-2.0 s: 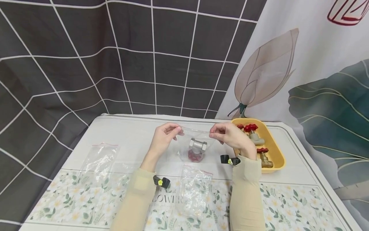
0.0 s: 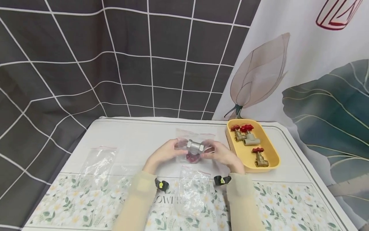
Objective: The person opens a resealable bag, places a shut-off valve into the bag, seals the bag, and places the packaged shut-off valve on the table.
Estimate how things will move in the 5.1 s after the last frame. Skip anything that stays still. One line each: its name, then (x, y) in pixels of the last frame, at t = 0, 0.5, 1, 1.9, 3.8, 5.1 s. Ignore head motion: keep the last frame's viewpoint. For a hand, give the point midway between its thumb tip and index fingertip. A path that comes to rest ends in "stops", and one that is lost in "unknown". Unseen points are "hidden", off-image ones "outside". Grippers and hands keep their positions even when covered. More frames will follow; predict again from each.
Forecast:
clear bag containing a silver valve with red handwheel: (194, 150) (193, 148) (173, 137) (123, 132) (118, 136) (119, 136)
left hand: (190, 146) (191, 145) (170, 134) (122, 131) (106, 127) (174, 146)
right hand: (203, 152) (199, 149) (179, 138) (127, 129) (136, 135) (184, 146)

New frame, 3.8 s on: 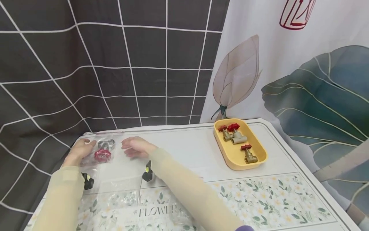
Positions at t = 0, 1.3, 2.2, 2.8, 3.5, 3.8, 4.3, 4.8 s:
clear resealable plastic bag: (186, 209) (186, 209) (186, 209) (189, 197) (186, 178) (187, 171) (189, 160) (189, 157)
left hand: (91, 141) (162, 153) (182, 190) (179, 191) (182, 170) (183, 162) (183, 148) (183, 146)
right hand: (123, 146) (173, 152) (187, 161) (192, 161) (195, 160) (198, 152) (200, 151) (200, 145)

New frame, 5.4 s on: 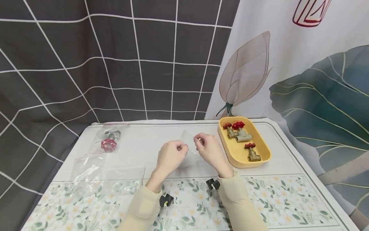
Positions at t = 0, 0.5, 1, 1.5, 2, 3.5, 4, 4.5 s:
left hand: (188, 151) (181, 153) (180, 156) (179, 140) (183, 145) stops
right hand: (197, 140) (203, 139) (202, 141) (199, 142) (199, 142) (242, 128) (251, 130) (248, 135)

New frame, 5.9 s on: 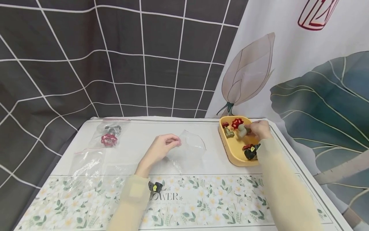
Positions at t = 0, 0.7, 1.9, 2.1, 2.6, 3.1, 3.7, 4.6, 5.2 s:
clear resealable plastic bag: (187, 151) (187, 151) (187, 150) (187, 151) (187, 151) (185, 153) (181, 154) (180, 152) (177, 149)
gray shut-off valve with red handwheel: (240, 129) (235, 110) (203, 133) (202, 135) (200, 138) (196, 140) (191, 142) (186, 144) (182, 145)
right hand: (250, 127) (245, 106) (207, 127) (205, 130) (201, 134) (195, 134) (191, 136) (182, 133) (183, 128)

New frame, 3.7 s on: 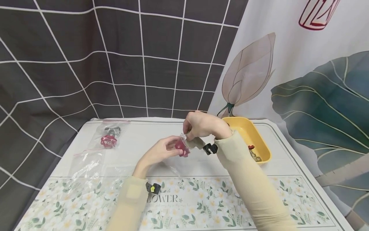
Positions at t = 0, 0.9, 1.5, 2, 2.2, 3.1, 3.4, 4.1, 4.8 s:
clear resealable plastic bag: (180, 155) (180, 153) (177, 151) (179, 145) (180, 144) (186, 151) (186, 151) (186, 152) (184, 154)
gray shut-off valve with red handwheel: (190, 144) (185, 145) (181, 147) (180, 142) (182, 144) (186, 153) (186, 153) (186, 154) (184, 157)
left hand: (186, 146) (186, 143) (181, 138) (179, 134) (179, 135) (174, 141) (175, 141) stops
right hand: (191, 138) (182, 134) (183, 129) (195, 140) (196, 139) (201, 143) (203, 144) (193, 139) (179, 144)

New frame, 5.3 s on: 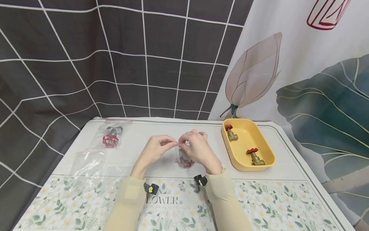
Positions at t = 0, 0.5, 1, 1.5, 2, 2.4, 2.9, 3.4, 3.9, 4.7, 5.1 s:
right hand: (180, 146) (181, 145) (182, 145) (184, 147) (185, 146) (187, 148) (187, 147) (191, 149) (189, 148) (190, 149) (193, 149)

